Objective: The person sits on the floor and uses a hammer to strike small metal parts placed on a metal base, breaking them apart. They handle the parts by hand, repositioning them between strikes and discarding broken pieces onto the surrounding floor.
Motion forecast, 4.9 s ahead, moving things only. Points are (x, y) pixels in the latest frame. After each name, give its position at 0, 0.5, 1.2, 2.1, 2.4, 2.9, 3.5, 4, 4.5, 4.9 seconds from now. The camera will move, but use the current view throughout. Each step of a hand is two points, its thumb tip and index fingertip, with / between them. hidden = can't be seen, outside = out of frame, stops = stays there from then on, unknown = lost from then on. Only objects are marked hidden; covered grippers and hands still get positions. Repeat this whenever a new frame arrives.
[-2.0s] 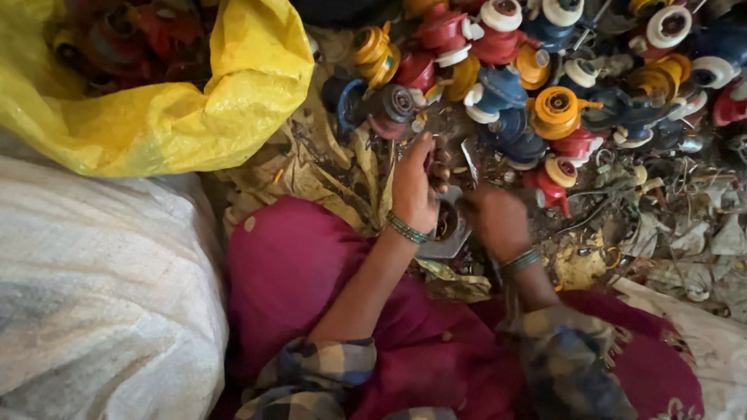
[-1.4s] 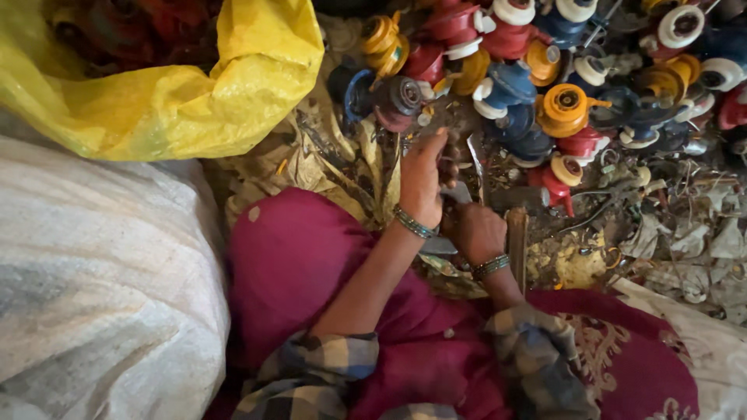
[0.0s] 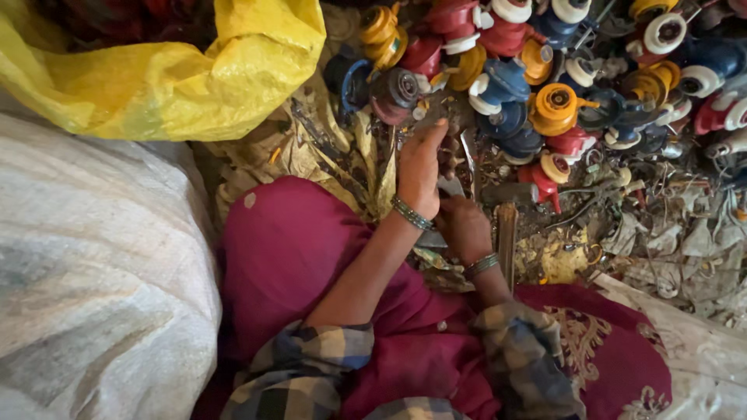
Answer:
broken dark red regulator casing: (446, 153) (445, 152) (411, 134) (399, 130) (394, 126) (376, 120) (378, 120) (395, 124) (384, 119) (404, 129)
small dark regulator inner part: hidden hidden (428, 208) (456, 144) (435, 139) (450, 143) (446, 143) (461, 112) (444, 130) (500, 156)
left hand: (440, 122)/(445, 137) (441, 124)/(448, 136) (401, 108)/(416, 112) (383, 110)/(399, 116) (378, 107)/(394, 111) (353, 101)/(377, 104) (357, 101)/(378, 104) (377, 111)/(398, 107) (365, 107)/(383, 101) (384, 101)/(405, 107)
right hand: (435, 215)/(437, 206) (440, 209)/(441, 211) (434, 213)/(443, 213) (447, 143)/(446, 133) (433, 145)/(433, 135) (444, 149)/(444, 140) (436, 152)/(438, 147) (445, 127)/(448, 114) (435, 138)/(438, 127) (472, 159)/(490, 136)

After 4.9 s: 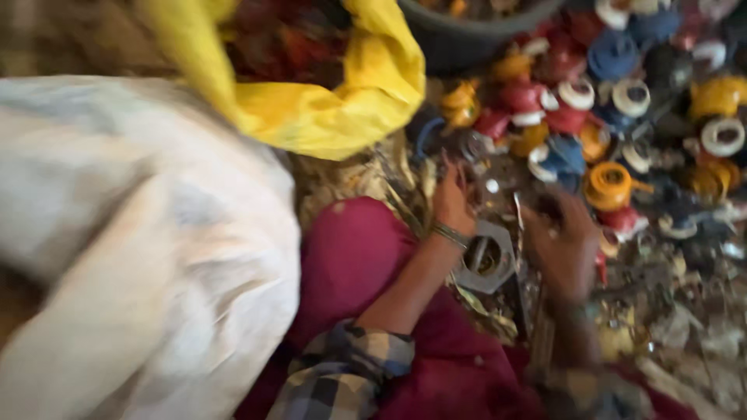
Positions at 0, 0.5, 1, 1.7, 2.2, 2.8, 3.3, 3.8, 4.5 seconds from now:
wooden-handled hammer: (542, 333) (542, 333) (542, 333) (626, 287) (637, 312) (614, 329) (614, 329) (602, 325) (623, 323)
red gas regulator with cream cap: (605, 251) (605, 251) (605, 251) (605, 251) (605, 251) (583, 255) (530, 312) (475, 227) (484, 227)
small dark regulator inner part: (549, 211) (607, 347) hidden hidden hidden hidden hidden hidden hidden
left hand: (451, 158)/(467, 166) outside (495, 151)/(477, 126) (476, 185)/(476, 169) (480, 194)/(485, 168) (469, 204)/(472, 185) (522, 319)/(531, 279) (466, 199)/(450, 201) (471, 200)/(461, 202)
right hand: (524, 211)/(541, 194) (589, 335)/(593, 327) (568, 301)/(568, 291) (583, 284)/(586, 288) (615, 298)/(648, 312) (596, 266)/(599, 262) (544, 286)/(545, 282) (585, 311)/(592, 316) (588, 321)/(581, 322)

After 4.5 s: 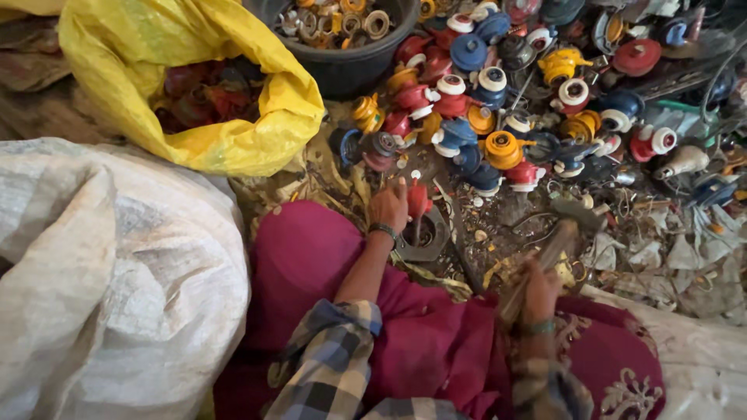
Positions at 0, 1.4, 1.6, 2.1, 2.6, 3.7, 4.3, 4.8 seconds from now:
wooden-handled hammer: (553, 249) (550, 202) (461, 227) (548, 195) (580, 194) (472, 252) (474, 258) (477, 253)
right hand: (527, 257)/(524, 261) (495, 254)/(519, 246) (449, 261)/(475, 249) (488, 244)/(513, 236) (511, 247)/(538, 234) (463, 288)/(476, 282) (463, 286)/(468, 287) (460, 284)/(483, 271)

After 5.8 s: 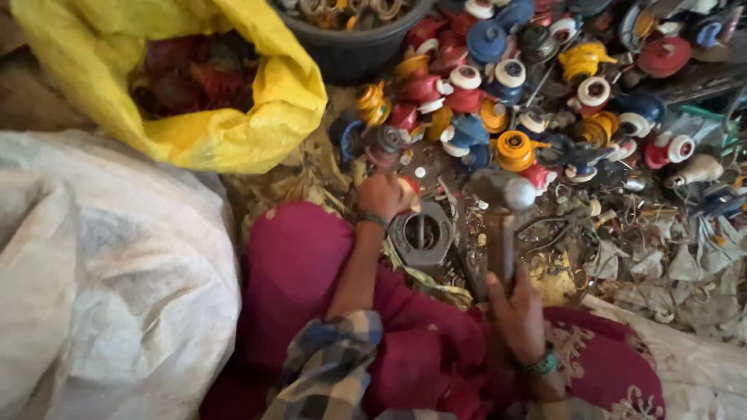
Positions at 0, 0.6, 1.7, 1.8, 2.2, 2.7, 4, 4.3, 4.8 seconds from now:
wooden-handled hammer: (501, 236) (474, 267) (525, 250) (523, 243) (513, 228) (466, 250) (491, 239) (670, 263) (589, 219)
red gas regulator with cream cap: (405, 192) (395, 198) (413, 207) stops
left hand: (393, 168)/(389, 178) (405, 208)/(399, 176) (399, 176)/(394, 193) stops
right hand: (491, 275)/(499, 272) (472, 286)/(469, 293) (499, 296)/(503, 289) (493, 288)/(498, 280) (495, 278)/(494, 284) (470, 276)/(474, 273) (486, 272)/(490, 275) (599, 284)/(583, 266) (540, 282)/(536, 281)

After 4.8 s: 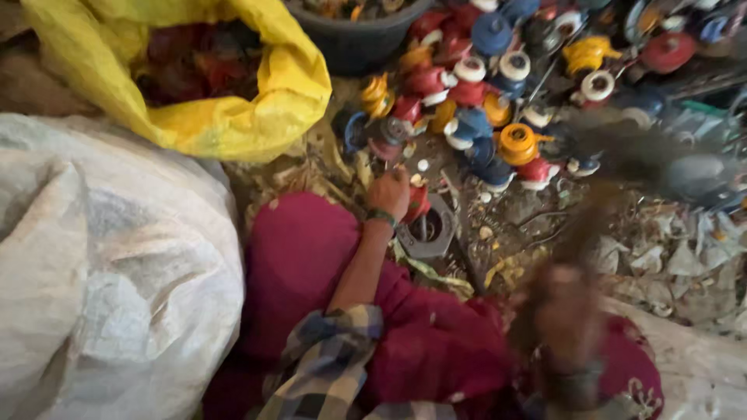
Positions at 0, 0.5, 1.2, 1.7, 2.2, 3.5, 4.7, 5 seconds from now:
wooden-handled hammer: (595, 212) (474, 246) (486, 244) (629, 246) (641, 212) (689, 247) (576, 189) (613, 220)
left hand: (403, 171)/(399, 186) (400, 166)/(392, 185) (391, 159)/(389, 181) (398, 161)/(396, 184) stops
right hand: (545, 274)/(541, 273) (470, 275)/(479, 281) (469, 280)/(478, 275) (539, 280)/(539, 264) (516, 258)/(518, 249) (585, 238)/(580, 227) (526, 244)/(523, 241) (503, 233)/(508, 231)

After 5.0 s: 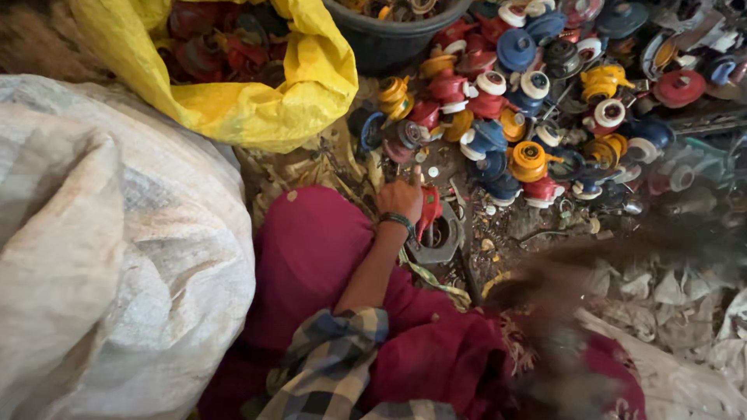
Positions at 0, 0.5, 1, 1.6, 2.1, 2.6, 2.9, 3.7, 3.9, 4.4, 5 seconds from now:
wooden-handled hammer: (624, 251) (685, 269) (475, 249) (468, 250) (478, 254) (498, 237) (489, 233) (703, 238) (484, 234) (718, 246) (725, 273)
left hand: (417, 169)/(406, 190) (418, 169)/(406, 188) (412, 177)/(401, 195) (415, 183)/(398, 193) (409, 177)/(398, 195) (412, 178)/(403, 200) (413, 175)/(406, 198) (418, 172)/(410, 197) (426, 184)/(411, 180) (422, 173)/(414, 196) (429, 174)/(416, 197)
right hand: (515, 252)/(519, 250) (569, 256)/(564, 251) (473, 271)/(483, 274) (469, 271)/(476, 275) (472, 275)/(479, 276) (486, 276)/(494, 273) (493, 270)/(502, 265) (613, 262)/(600, 257) (480, 253)/(488, 253) (623, 239)/(628, 235) (569, 246)/(562, 240)

